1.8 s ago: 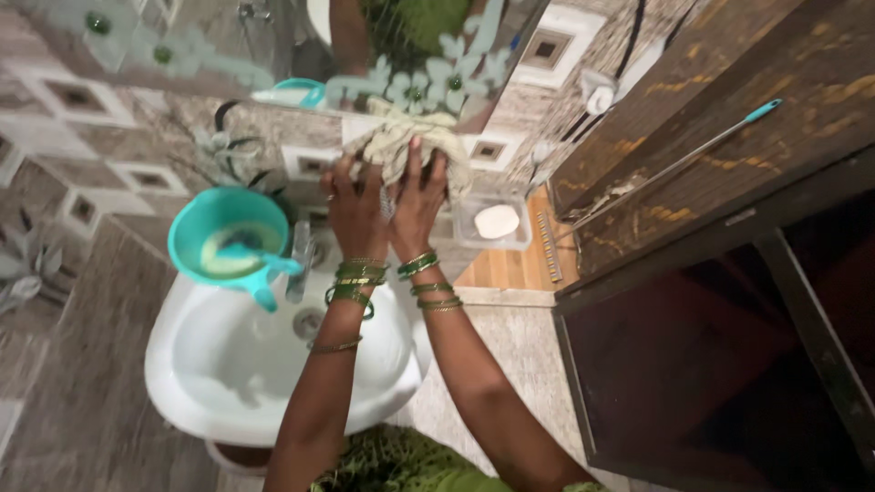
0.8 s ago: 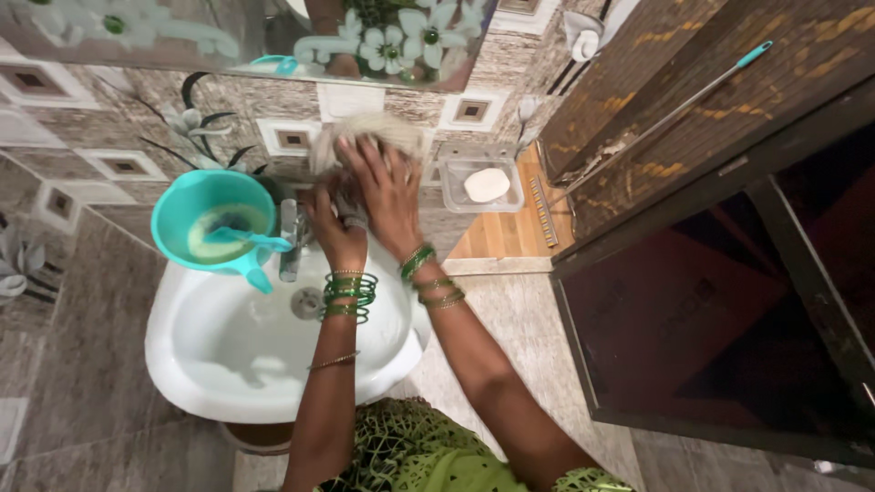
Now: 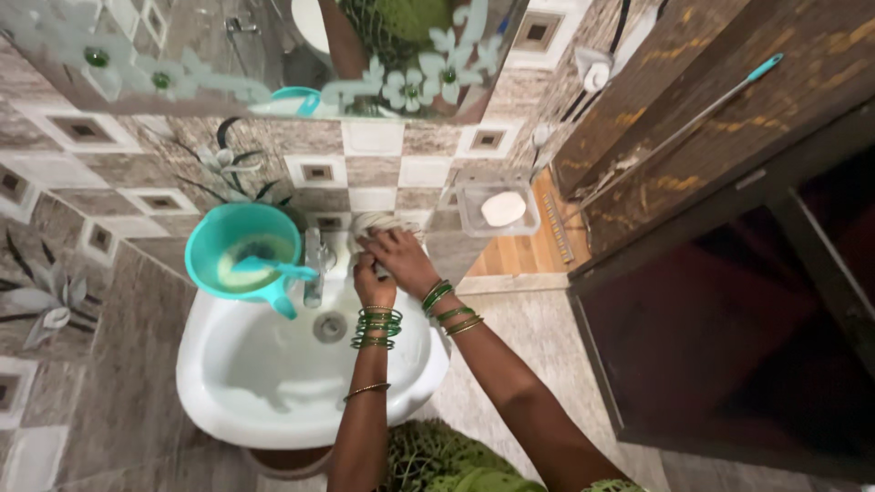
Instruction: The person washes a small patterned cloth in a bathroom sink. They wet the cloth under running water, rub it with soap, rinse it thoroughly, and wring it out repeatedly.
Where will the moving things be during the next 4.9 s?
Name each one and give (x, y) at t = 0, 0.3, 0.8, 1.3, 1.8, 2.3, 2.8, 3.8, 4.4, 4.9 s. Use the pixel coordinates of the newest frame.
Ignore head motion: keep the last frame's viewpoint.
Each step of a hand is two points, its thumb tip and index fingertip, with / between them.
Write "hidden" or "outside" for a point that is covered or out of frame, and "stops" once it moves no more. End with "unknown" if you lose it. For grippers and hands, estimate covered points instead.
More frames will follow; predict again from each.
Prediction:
patterned beige cloth: (376, 230) (395, 249) (403, 277) (400, 252) (387, 251) (354, 278) (409, 291) (396, 271) (411, 333) (393, 376)
left hand: (387, 265)/(378, 255) (393, 284)/(385, 262) (394, 311)/(391, 291) (391, 278)/(387, 257) (385, 294)/(365, 275) (381, 302)/(360, 294) (424, 323)/(403, 306) (429, 317)/(416, 297) (434, 378)/(421, 359) (372, 409)/(370, 386)
right hand: (380, 261)/(361, 237) (392, 282)/(376, 244) (396, 308)/(416, 265) (386, 266)/(407, 234) (372, 273)/(373, 233) (360, 285)/(350, 260) (417, 308)/(419, 275) (396, 287)/(417, 247) (417, 349)/(438, 307) (396, 391)/(442, 359)

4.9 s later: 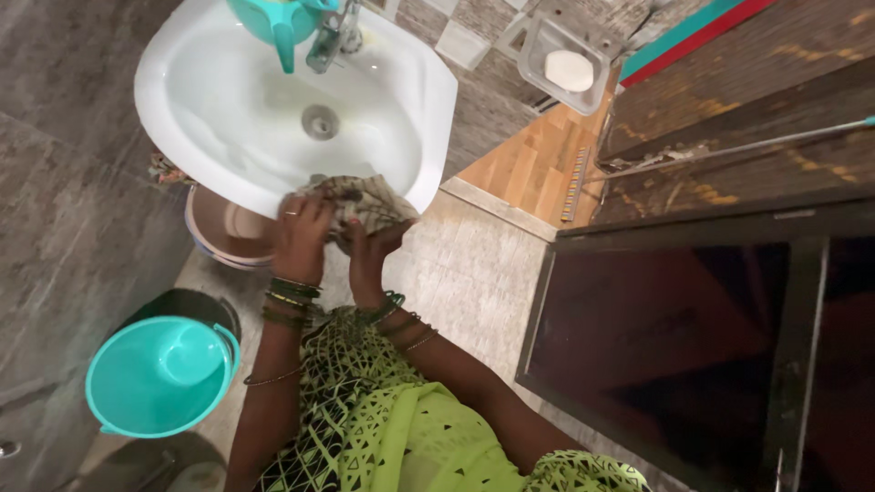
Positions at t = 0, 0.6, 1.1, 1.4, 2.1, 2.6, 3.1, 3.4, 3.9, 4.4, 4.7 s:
patterned beige cloth: (358, 205) (296, 197) (216, 190) (173, 167) (184, 82) (211, 72) (186, 140) (261, 200) (358, 172) (296, 204) (223, 175)
left hand: (322, 222)/(332, 199) (306, 224)/(275, 202) (257, 204)/(198, 200) (196, 189)/(145, 170) (170, 89)/(148, 47) (195, 79)/(174, 39) (212, 180)/(199, 152) (320, 213)/(305, 202) (408, 191)/(380, 178) (325, 225)/(304, 200) (224, 195)/(203, 172)
right hand: (354, 221)/(412, 220) (334, 227)/(311, 193) (265, 239)/(245, 197) (207, 229)/(178, 183) (152, 165)/(151, 133) (172, 157)/(178, 129) (218, 217)/(211, 165) (309, 249)/(308, 216) (382, 164)/(387, 159) (353, 250)/(324, 219) (254, 229)/(235, 220)

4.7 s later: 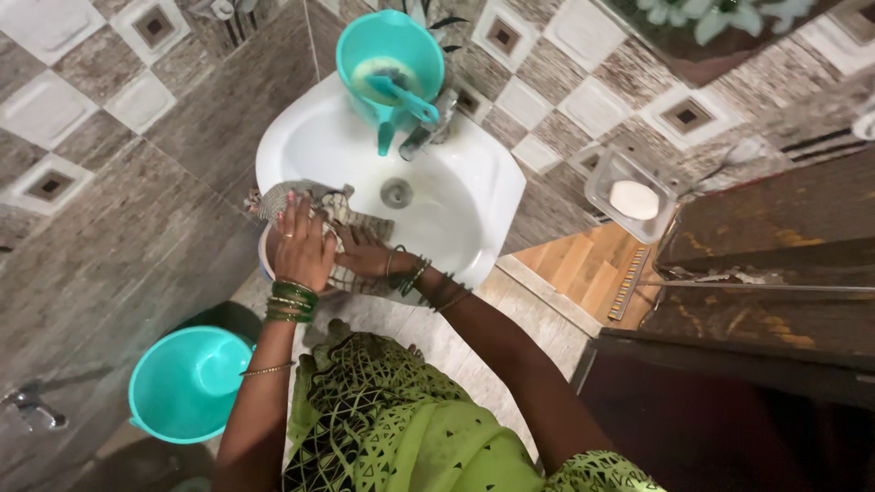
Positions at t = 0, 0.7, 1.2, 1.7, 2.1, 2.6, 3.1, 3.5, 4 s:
patterned beige cloth: (332, 219) (344, 147) (349, 159) (346, 210) (407, 255) (419, 229) (408, 217) (345, 238) (337, 186)
left hand: (331, 235)/(321, 214) (325, 140)/(325, 101) (306, 167)/(310, 118) (339, 230)/(319, 195) (422, 275)/(409, 262) (445, 264)/(431, 264) (419, 257)/(410, 249) (348, 251)/(334, 224) (312, 181)/(300, 140)
right hand: (340, 268)/(327, 257) (320, 177)/(340, 152) (321, 195)/(350, 171) (354, 258)/(347, 236) (437, 289)/(427, 270) (435, 249)/(433, 221) (418, 245)/(416, 208) (362, 290)/(374, 251) (312, 235)/(336, 198)

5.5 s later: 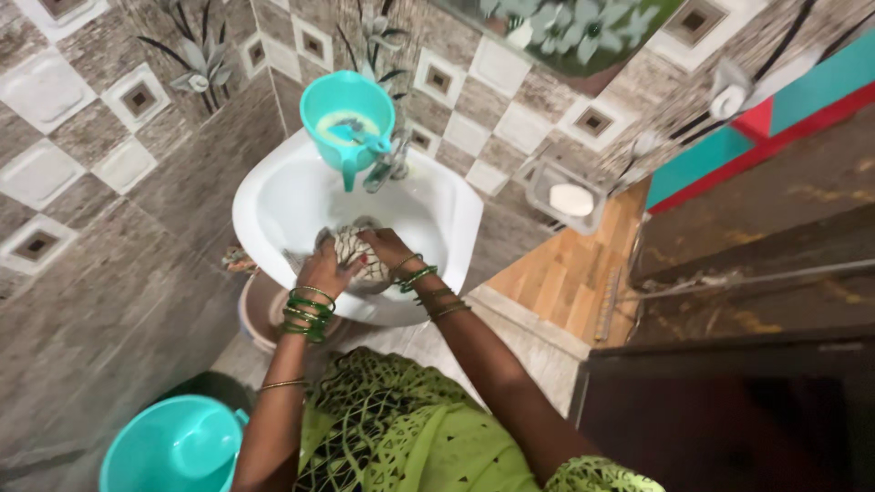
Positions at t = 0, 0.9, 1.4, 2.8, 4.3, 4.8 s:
patterned beige cloth: (355, 253) (375, 232) (378, 225) (359, 232) (355, 227) (402, 217)
chrome tap handle: (399, 148) (405, 150) (411, 152) (417, 157) stops
left hand: (361, 259)/(328, 235) (375, 222)/(355, 214) (375, 213)/(351, 203) (351, 223)/(359, 207) (362, 219)/(362, 221) (400, 210)/(420, 211)
right hand: (360, 237)/(356, 243) (404, 164)/(403, 170) (429, 146)/(425, 161) (364, 210)/(362, 209) (364, 214)/(368, 211) (396, 199)/(399, 191)

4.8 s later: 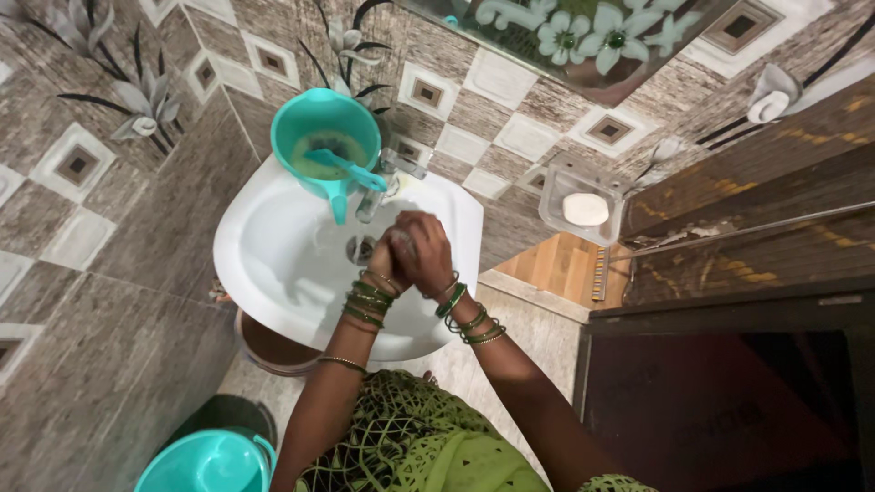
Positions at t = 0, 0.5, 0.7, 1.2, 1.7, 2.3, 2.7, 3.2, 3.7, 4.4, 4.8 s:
patterned beige cloth: (399, 242) (414, 134) (406, 130) (408, 160) (374, 259) (357, 250) (363, 247) (363, 258) (397, 214) (402, 146) (416, 180)
left hand: (394, 226)/(415, 225) (402, 146)/(405, 137) (390, 149)/(407, 147) (392, 161)/(409, 166) (352, 251)/(374, 250) (340, 237)/(355, 232) (340, 230)/(355, 225) (353, 234)/(371, 230) (382, 196)/(403, 190) (410, 159)/(401, 160) (398, 161)/(415, 168)
right hand: (394, 236)/(395, 225) (439, 118)/(429, 124) (426, 105)/(418, 136) (427, 129)/(415, 147) (390, 242)/(384, 228) (373, 216)/(364, 222) (379, 226)/(370, 230) (352, 259)/(365, 243) (403, 193)/(395, 183) (420, 134)/(412, 160) (430, 135)/(425, 166)

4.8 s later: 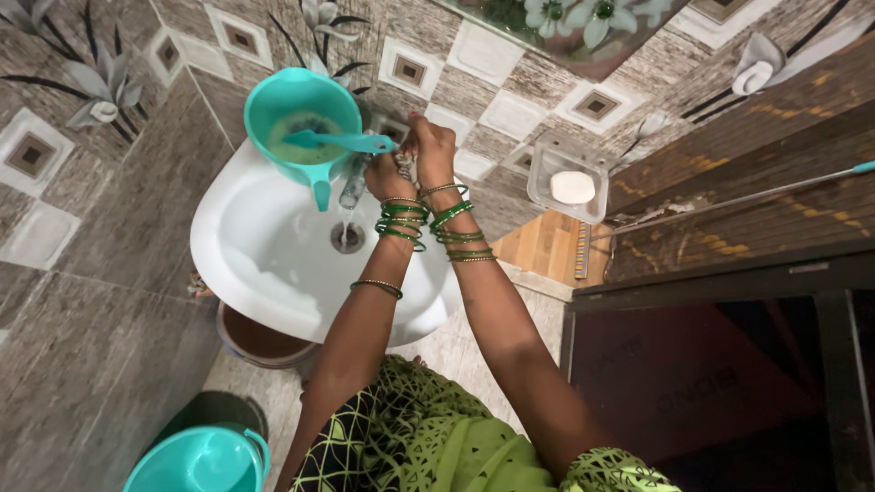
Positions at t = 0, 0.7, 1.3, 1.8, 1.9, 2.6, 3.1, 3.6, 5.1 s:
patterned beige cloth: (402, 161) (347, 247) (342, 231) (353, 237) (347, 251) (352, 234) (369, 242) (357, 250) (451, 219)
chrome tap handle: (396, 150) (396, 150) (396, 150) (396, 150) (396, 150) (396, 150) (402, 155) (374, 159) (382, 160)
left hand: (382, 142)/(399, 149) (331, 232)/(345, 223) (322, 216)/(348, 215) (331, 221)/(356, 218) (337, 224)/(359, 217) (365, 231)/(372, 233) (346, 233)/(361, 230) (333, 240)/(352, 232) (417, 209)/(411, 198)
right hand: (415, 114)/(411, 146) (362, 242)/(351, 220) (347, 224)/(340, 211) (343, 250)/(353, 225) (341, 261)/(354, 238) (402, 205)/(393, 230) (386, 190)/(412, 161) (366, 176)/(366, 162) (514, 234)/(506, 211)

